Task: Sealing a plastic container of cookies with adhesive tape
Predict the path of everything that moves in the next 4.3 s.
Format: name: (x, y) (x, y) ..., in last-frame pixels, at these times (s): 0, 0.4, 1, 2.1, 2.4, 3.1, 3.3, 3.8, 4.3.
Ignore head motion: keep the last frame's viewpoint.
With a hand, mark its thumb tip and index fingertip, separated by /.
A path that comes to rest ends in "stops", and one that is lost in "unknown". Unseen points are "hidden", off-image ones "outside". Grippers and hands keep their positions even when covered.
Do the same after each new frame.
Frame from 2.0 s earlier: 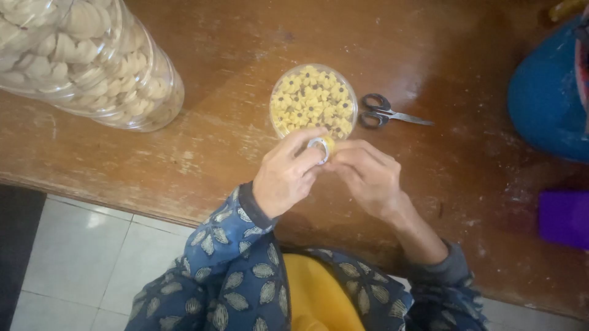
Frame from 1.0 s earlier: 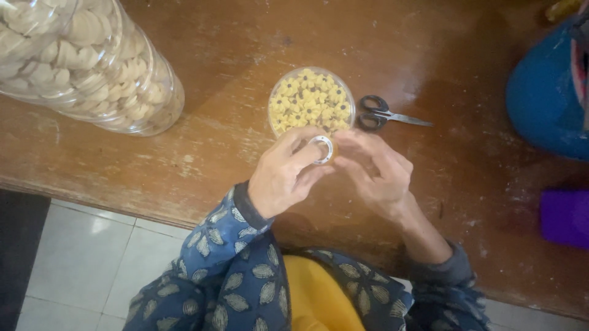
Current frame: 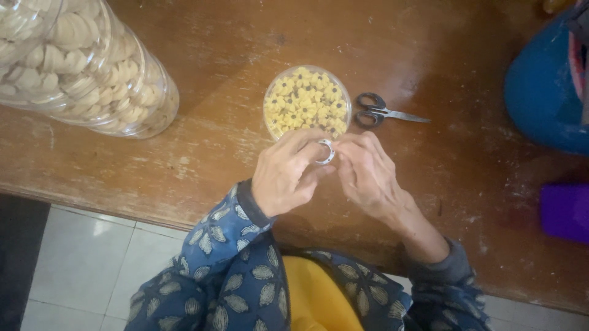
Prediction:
small roll of yellowish adhesive tape: (323, 152) (318, 150) (322, 152) (320, 149) (321, 149) (319, 151) (313, 151) (306, 154) (291, 169)
left hand: (334, 163)/(325, 158) (330, 162)/(318, 154) (337, 166)/(323, 159) (333, 161)/(324, 157) (336, 162)/(326, 155) (336, 164)/(323, 157) (331, 163)/(318, 158) (324, 165)/(312, 161) (306, 183)/(290, 173)
right hand: (343, 154)/(333, 145) (359, 135)/(369, 136) (333, 150)/(336, 131) (335, 152)/(333, 140) (337, 146)/(337, 145) (334, 148)/(332, 146) (333, 153)/(325, 154) (326, 153)/(323, 145) (313, 161)/(312, 163)

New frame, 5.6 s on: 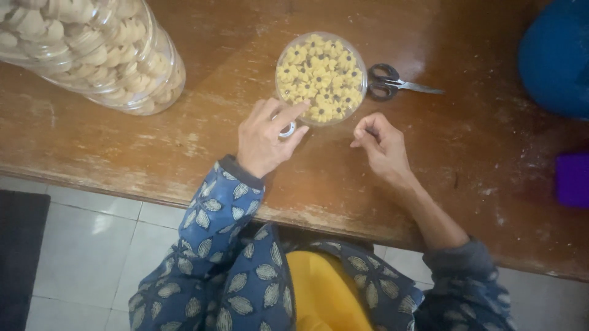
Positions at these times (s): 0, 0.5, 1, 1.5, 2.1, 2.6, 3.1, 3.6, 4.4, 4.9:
small roll of yellowish adhesive tape: (286, 129) (286, 128) (285, 127) (287, 127) (287, 128) (331, 127) (323, 122) (284, 61) (336, 132) (274, 82)
round clear container of flower cookies with chocolate dots: (321, 79) (321, 79) (321, 79) (320, 81) (307, 84) (350, 79) (350, 75) (347, 75) (336, 76) (337, 72)
left hand: (306, 126)/(307, 106) (304, 125)/(306, 106) (303, 123)/(304, 109) (304, 122)/(307, 108) (303, 117)/(304, 112) (343, 132)/(349, 101) (333, 138)/(321, 124) (293, 73)/(281, 71) (343, 147)/(337, 135) (284, 95)/(270, 87)
right hand: (358, 132)/(356, 132) (357, 127)/(356, 129) (353, 116)/(354, 118) (347, 118)/(367, 101) (299, 64)/(302, 36) (321, 45)/(322, 27) (322, 43)/(320, 26) (321, 44)/(319, 27) (320, 23)/(321, 9) (319, 50)/(322, 22)

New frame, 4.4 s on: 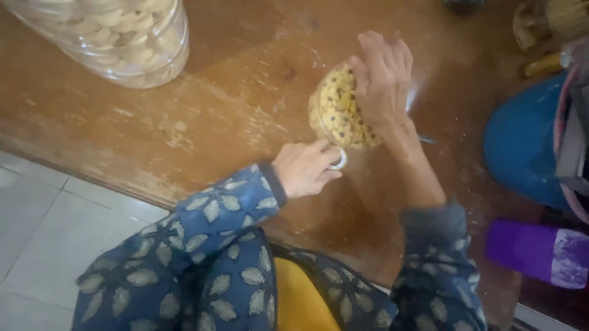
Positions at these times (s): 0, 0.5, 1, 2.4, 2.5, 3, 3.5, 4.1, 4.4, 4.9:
small roll of yellowish adhesive tape: (336, 158) (288, 92) (306, 70) (294, 74) (293, 72) (324, 154) (276, 98) (293, 72) (290, 114) (294, 117)
round clear container of flower cookies with chocolate dots: (352, 107) (352, 100) (352, 98) (336, 100) (336, 99) (341, 102) (340, 104) (340, 101) (341, 117) (344, 103)
left hand: (340, 174)/(335, 161) (295, 109)/(282, 96) (310, 85)/(305, 80) (300, 88)/(287, 83) (299, 85)/(288, 80) (318, 164)/(319, 159) (283, 114)/(273, 103) (300, 84)/(288, 80) (299, 129)/(291, 122) (277, 131)/(291, 114)
right hand: (356, 54)/(360, 41) (345, 78)/(352, 51) (342, 81)/(351, 52) (329, 72)/(330, 47) (329, 71)/(328, 47) (334, 66)/(333, 44) (335, 69)/(336, 51) (335, 66)/(336, 50) (318, 97)/(312, 69) (337, 66)/(337, 58)

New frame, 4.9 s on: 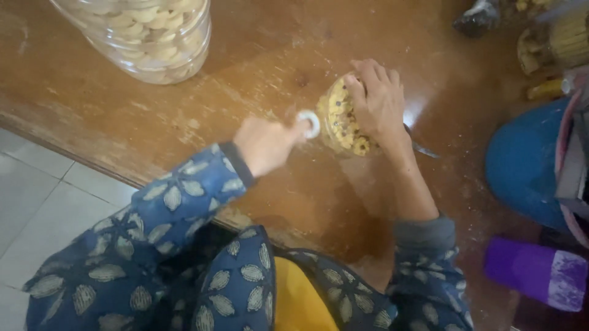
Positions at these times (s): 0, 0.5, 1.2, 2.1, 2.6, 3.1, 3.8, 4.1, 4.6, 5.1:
small roll of yellowish adhesive tape: (307, 124) (312, 82) (327, 71) (367, 101) (369, 98) (364, 97) (362, 96) (359, 83) (352, 76) (352, 77)
round clear container of flower cookies with chocolate dots: (357, 114) (357, 113) (366, 165) stops
black-handled scissors: (420, 149) (420, 149) (420, 149) (425, 158) (445, 166) (440, 154) (432, 145) (425, 140) (425, 146) (419, 148)
left hand: (290, 136)/(304, 121) (316, 95)/(307, 86) (330, 92)/(330, 75) (357, 144)/(368, 104) (357, 147)/(367, 99) (348, 123)/(367, 99) (347, 122)/(364, 97) (346, 122)/(362, 84) (350, 123)/(351, 74) (351, 122)/(356, 73)
right hand: (354, 78)/(353, 70) (353, 77)/(353, 65) (413, 112)/(417, 105) (415, 181)/(416, 155) (422, 189)/(421, 162) (410, 172)/(405, 146) (407, 158)/(395, 135) (406, 152)/(392, 131) (413, 162)/(418, 140) (405, 165)/(412, 145)

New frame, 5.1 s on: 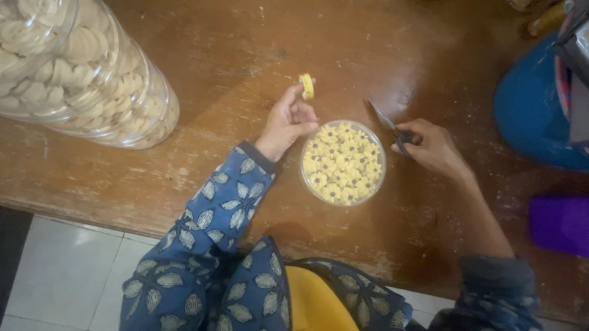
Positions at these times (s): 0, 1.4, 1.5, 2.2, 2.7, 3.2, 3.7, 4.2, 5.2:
small roll of yellowish adhesive tape: (306, 86) (315, 99) (316, 101) (321, 68) (272, 83) (273, 147) (117, 196) outside (240, 128)
round clear container of flower cookies with chocolate dots: (343, 163) (343, 163) (343, 163) (336, 135) (353, 39) (381, 0) outside stops
round clear container of swirl butter cookies: (28, 37) (28, 37) (28, 37) (28, 37) (28, 37) (28, 37) (28, 37) (54, 28) (293, 73)
left hand: (320, 127)/(309, 82) (321, 129)/(317, 97) (320, 128)/(317, 100) (322, 105)/(321, 74) (279, 97)/(272, 93) (276, 148)/(271, 154) (112, 206)/(130, 183) outside (207, 106)/(232, 124)
right hand: (395, 150)/(397, 128) (382, 162)/(391, 129) (371, 186)/(383, 139) (331, 187)/(344, 136) (333, 72)/(357, 41) (387, 26)/outside outside outside (369, 50)/(339, 16)

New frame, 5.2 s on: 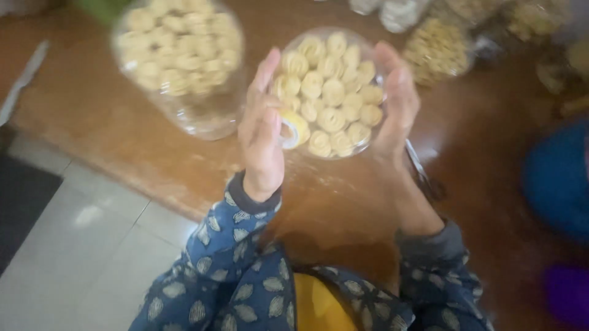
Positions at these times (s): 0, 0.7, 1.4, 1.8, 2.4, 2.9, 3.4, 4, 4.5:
small roll of yellowish adhesive tape: (290, 129) (322, 153) (327, 152) (323, 152) (314, 149) (294, 154) (293, 144) (322, 192) (312, 169)
round clear container of swirl butter cookies: (327, 94) (344, 135) (342, 129) (343, 129) (343, 133) (346, 130) (346, 130) (353, 136) (354, 138)
left hand: (270, 108)/(282, 126) (316, 135)/(322, 122) (319, 141)/(326, 149) (318, 141)/(322, 152) (308, 139)/(315, 151) (286, 142)/(293, 156) (302, 119)/(308, 103) (333, 163)/(318, 130) (323, 145)/(322, 118)
right hand: (398, 75)/(373, 52) (377, 117)/(368, 107) (342, 105)/(336, 94) (315, 103)/(318, 103) (320, 101)/(321, 103) (393, 115)/(395, 115) (385, 142)/(392, 121) (382, 116)/(372, 103) (364, 116)/(360, 101)

